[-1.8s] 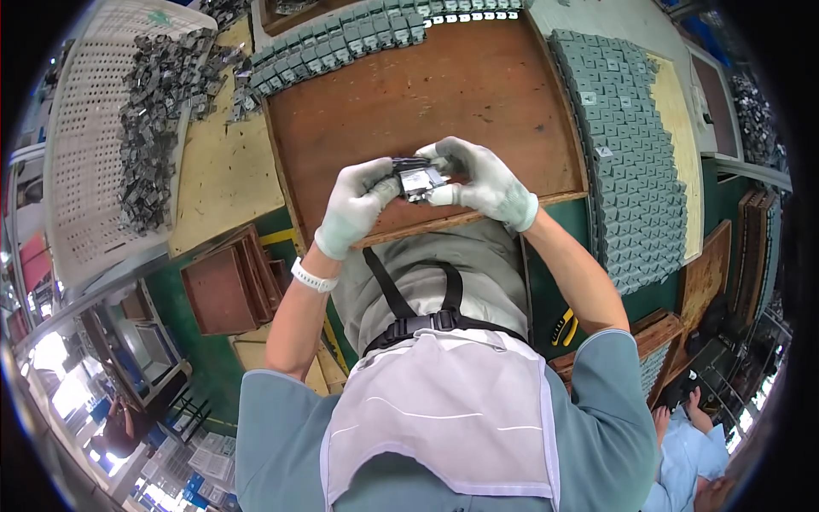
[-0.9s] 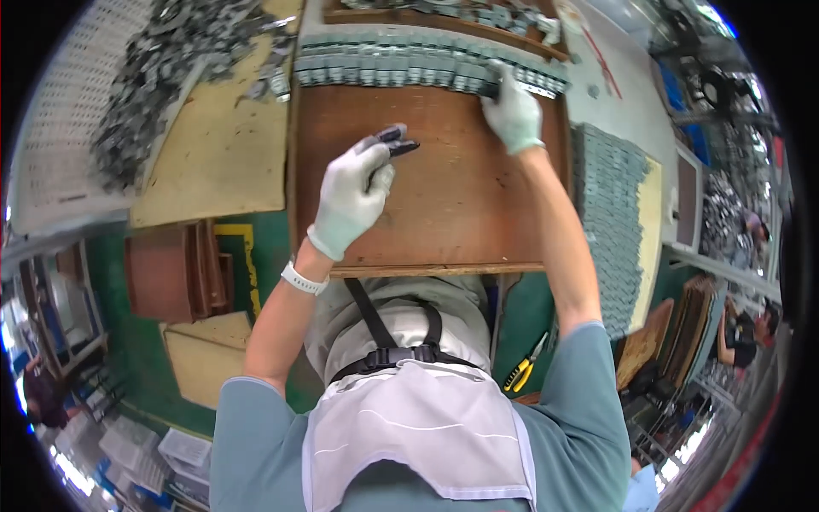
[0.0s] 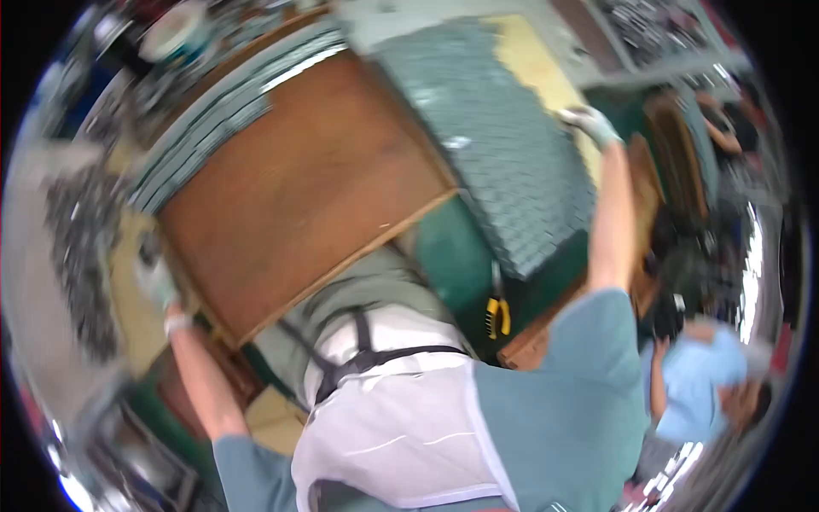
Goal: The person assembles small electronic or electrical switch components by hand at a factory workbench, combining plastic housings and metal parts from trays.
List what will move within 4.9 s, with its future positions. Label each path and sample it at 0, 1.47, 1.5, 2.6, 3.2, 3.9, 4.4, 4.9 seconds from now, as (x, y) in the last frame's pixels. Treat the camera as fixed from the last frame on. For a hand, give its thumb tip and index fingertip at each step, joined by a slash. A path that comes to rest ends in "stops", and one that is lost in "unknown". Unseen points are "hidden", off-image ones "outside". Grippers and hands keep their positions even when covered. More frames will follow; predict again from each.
black handheld assembly tool: (147, 243) (259, 224) (260, 223) (275, 172) (184, 225) (156, 262) (162, 276) (201, 233)
metal switch bracket: (151, 248) (271, 233) (272, 232) (290, 174) (283, 88) stops
metal switch bracket: hidden (161, 250) (161, 250) (161, 250) (161, 250) (168, 273) (169, 283) (213, 232)
gray plastic housing: (564, 118) (281, 215) (283, 214) (306, 165) hidden hidden hidden hidden
gray plastic housing: hidden hidden hidden hidden hidden (577, 132) (562, 119) (352, 130)
left hand: (155, 247)/(149, 238) (268, 237)/(270, 215) (269, 236)/(271, 214) (289, 200)/(276, 178) (195, 246)/(187, 231) (175, 274)/(162, 264) (177, 277)/(159, 268) (206, 246)/(204, 219)
right hand: (561, 111)/(564, 113) (289, 222)/(279, 206) (290, 222)/(282, 207) (285, 198)/(292, 151) (339, 81)/(329, 38) (582, 132)/(580, 125) (562, 124)/(558, 115) (362, 147)/(353, 125)

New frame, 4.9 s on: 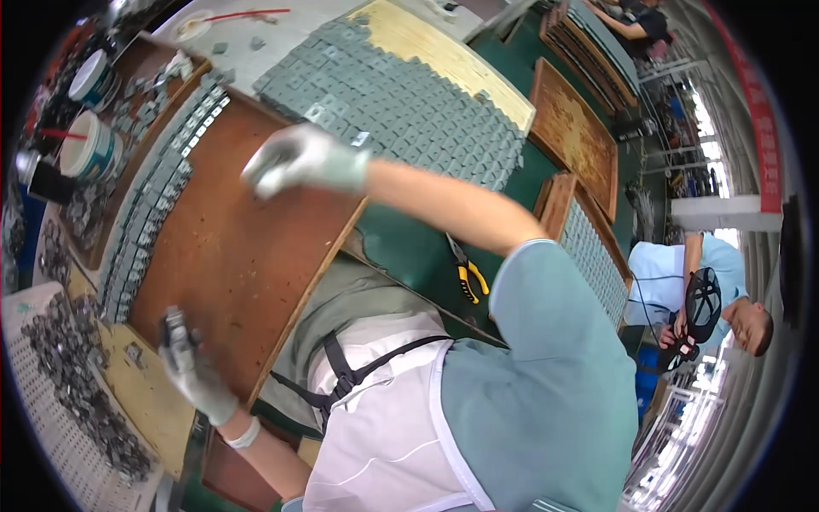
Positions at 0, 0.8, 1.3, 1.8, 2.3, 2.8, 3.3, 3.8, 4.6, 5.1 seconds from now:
black handheld assembly tool: (168, 332) (232, 270) (237, 266) (181, 275) (127, 359) (141, 371) (155, 382) (142, 388) (191, 290) (214, 293)
metal switch bracket: (178, 326) (245, 279) (249, 276) (194, 148) (188, 154) stops
metal switch bracket: (133, 353) (133, 353) (133, 353) (133, 353) (144, 364) (154, 373) (164, 382) (151, 379) (206, 290) (231, 292)
gray plastic housing: (253, 179) (257, 260) (262, 257) (200, 138) hidden hidden hidden hidden hidden hidden
gray plastic housing: hidden hidden hidden hidden hidden hidden (490, 91) (485, 78) (257, 217) (233, 274)
left hand: (177, 341)/(166, 318) (239, 286)/(239, 270) (244, 282)/(245, 265) (203, 290)/(182, 268) (135, 357)/(125, 356) (153, 365)/(133, 342) (169, 380)/(151, 376) (154, 392)/(141, 378) (208, 307)/(196, 276) (223, 300)/(217, 281)
right hand: (267, 191)/(253, 174) (267, 267)/(255, 258) (267, 276)/(264, 248) (203, 160)/(191, 128) (248, 145)/(226, 116) (489, 85)/(483, 80) (490, 97)/(484, 83) (476, 77)/(477, 70) (262, 227)/(249, 214) (244, 280)/(227, 268)

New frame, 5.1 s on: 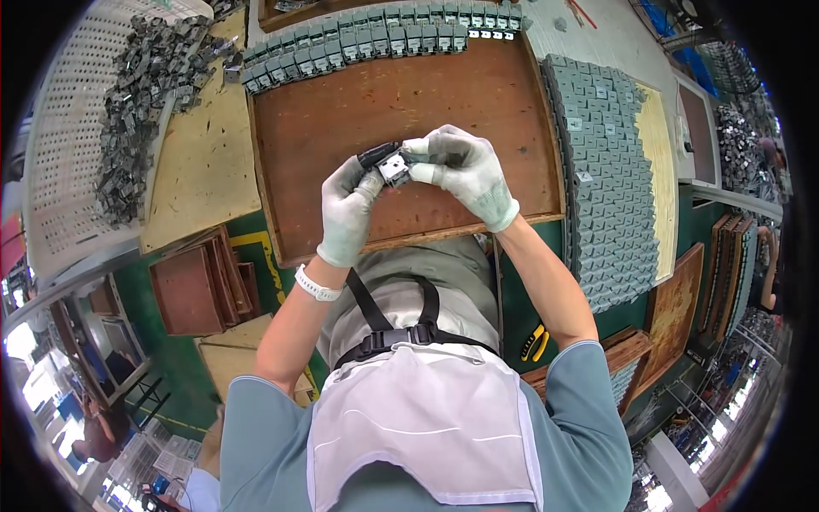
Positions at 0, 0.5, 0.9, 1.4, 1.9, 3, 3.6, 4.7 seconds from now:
black handheld assembly tool: (377, 154) (388, 162) (391, 165) (403, 163) (360, 112) (200, 116) hidden (205, 154)
metal switch bracket: (393, 169) (400, 179) (402, 184) (415, 182) (493, 51) (468, 44) hidden hidden
gray plastic housing: (412, 159) (417, 176) (421, 179) (432, 177) (500, 51) hidden hidden hidden
left hand: (380, 168)/(389, 148) (382, 176)/(394, 166) (381, 181)/(394, 171) (395, 180)/(405, 169) (364, 137)/(369, 108) (213, 129)/(211, 114) (219, 156)/(221, 139) (220, 167)/(212, 137)
right hand: (418, 173)/(411, 149) (423, 190)/(425, 172) (418, 199)/(419, 162) (422, 201)/(431, 170) (471, 65)/(487, 36) (600, 132)/(607, 93) (646, 182)/(657, 162) (659, 228)/(658, 223)

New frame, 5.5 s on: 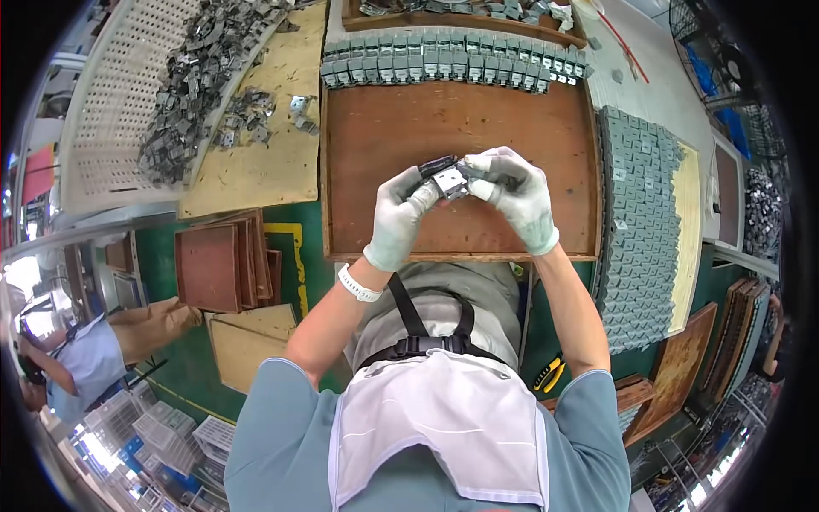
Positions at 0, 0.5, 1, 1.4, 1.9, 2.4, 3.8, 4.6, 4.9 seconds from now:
black handheld assembly tool: (436, 165) (447, 169) (451, 179) (465, 182) (433, 141) (293, 99) (290, 131) (441, 166) (454, 182)
metal switch bracket: (449, 183) (459, 187) (459, 197) (473, 202) (571, 89) hidden hidden hidden hidden
metal switch bracket: hidden hidden hidden hidden hidden hidden (299, 135) (454, 182) (462, 199)
gray plastic housing: (471, 173) (478, 184) (478, 197) (489, 200) (575, 90) hidden hidden hidden hidden
gray plastic housing: hidden hidden hidden hidden hidden hidden hidden (475, 175) (477, 197)
left hand: (435, 181)/(447, 162) (445, 185)/(457, 173) (443, 197)/(455, 191) (451, 195)/(463, 187) (426, 162)/(438, 136) (308, 119)/(297, 103) (301, 137)/(292, 129) (451, 186)/(460, 169) (447, 197)/(459, 186)
right hand: (475, 187)/(470, 163) (477, 194)/(487, 190) (474, 212)/(478, 194) (478, 217)/(483, 187) (560, 95)/(573, 71) (586, 145)/(593, 108) (685, 251)/(689, 248) (478, 191)/(475, 171) (482, 209)/(493, 206)

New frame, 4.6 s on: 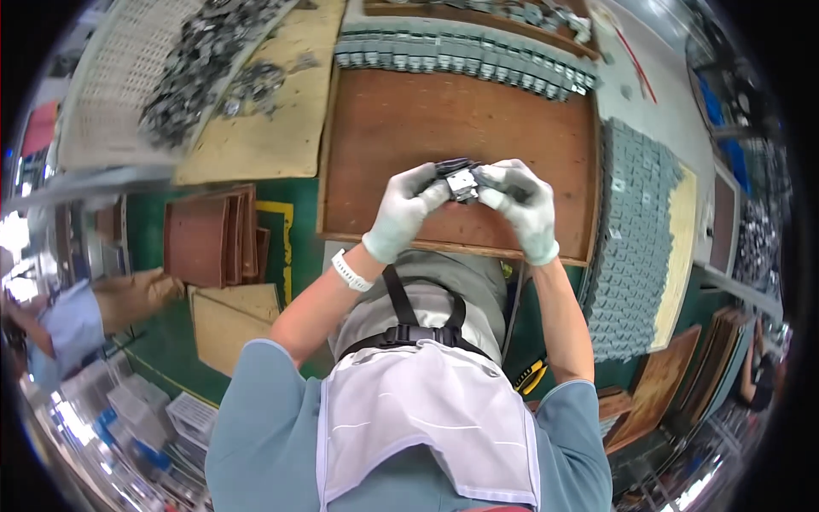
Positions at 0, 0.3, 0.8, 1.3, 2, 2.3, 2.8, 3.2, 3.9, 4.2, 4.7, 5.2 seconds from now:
black handheld assembly tool: (452, 166) (462, 184) (469, 191) (482, 147) (351, 72) (303, 60) (290, 104) (287, 108) (267, 100) (378, 119) (442, 155) (456, 171)
metal switch bracket: (462, 184) (467, 202) (474, 212) (495, 163) hidden hidden hidden hidden hidden hidden hidden hidden
metal switch bracket: hidden hidden hidden hidden hidden hidden hidden hidden (278, 105) (392, 127) (452, 172) (460, 190)
gray plastic housing: (484, 180) (483, 203) (492, 210) (508, 171) hidden hidden hidden hidden hidden hidden hidden hidden
gray plastic housing: hidden hidden hidden hidden hidden hidden hidden (683, 204) (689, 189) (604, 161) (481, 169) (477, 192)
left hand: (458, 188)/(469, 172) (452, 198)/(466, 189) (456, 204)/(472, 196) (465, 173)/(476, 155) (363, 101)/(373, 82) (304, 75)/(308, 53) (294, 113)/(293, 97) (297, 119)/(289, 103) (289, 112)/(277, 98) (377, 135)/(390, 110) (443, 172)/(454, 153) (446, 185)/(459, 178)
right hand: (485, 197)/(485, 176) (485, 215)/(497, 214) (479, 228)/(494, 208) (474, 182)/(499, 150) (612, 125)/(633, 94) (619, 158)/(629, 132) (682, 178)/(682, 180) (681, 196)/(686, 203) (687, 182)/(690, 181) (612, 160)/(611, 148) (487, 183)/(483, 152) (476, 205)/(484, 189)

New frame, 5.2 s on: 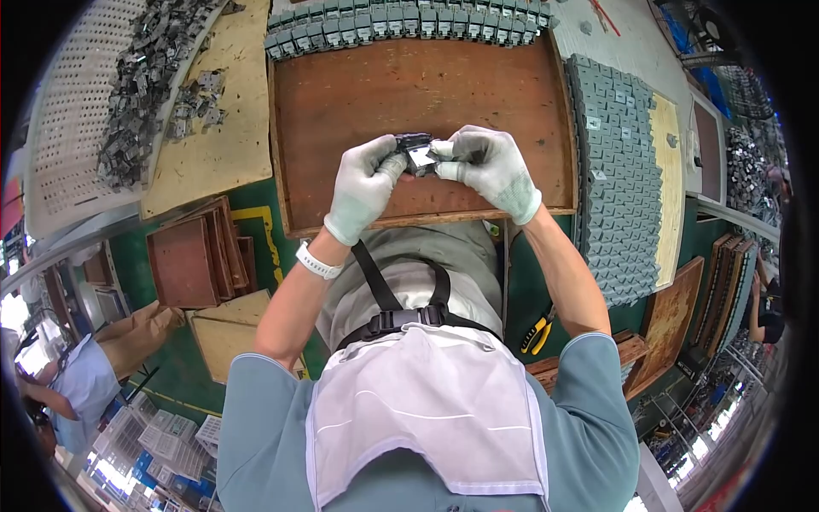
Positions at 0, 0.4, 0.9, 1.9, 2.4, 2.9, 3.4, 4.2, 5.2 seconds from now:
black handheld assembly tool: (411, 140) (427, 145) (421, 94) (225, 121) (229, 132) (286, 96) (382, 117) (406, 142) (398, 103)
metal switch bracket: (420, 157) (434, 165) (531, 66) hidden hidden hidden hidden hidden hidden
metal switch bracket: hidden hidden hidden hidden (235, 133) (301, 101) (395, 132) (416, 158) (563, 59)
gray plastic housing: (438, 156) (452, 161) (538, 68) hidden hidden hidden hidden hidden hidden
gray plastic housing: hidden hidden hidden hidden (648, 113) (623, 82) (425, 126) (433, 154) (569, 59)
left hand: (403, 156)/(416, 145) (416, 166)/(429, 155) (419, 127)/(423, 95) (232, 139)/(222, 116) (243, 133)/(231, 125) (291, 126)/(295, 91) (372, 133)/(393, 112) (398, 157)/(412, 142) (398, 128)/(405, 101)
right hand: (440, 171)/(445, 152) (444, 185)/(457, 160) (512, 75)/(535, 53) (670, 113)/(673, 109) (643, 103)/(645, 99) (616, 85)/(613, 72) (436, 136)/(428, 114) (434, 166)/(441, 158) (541, 68)/(562, 44)

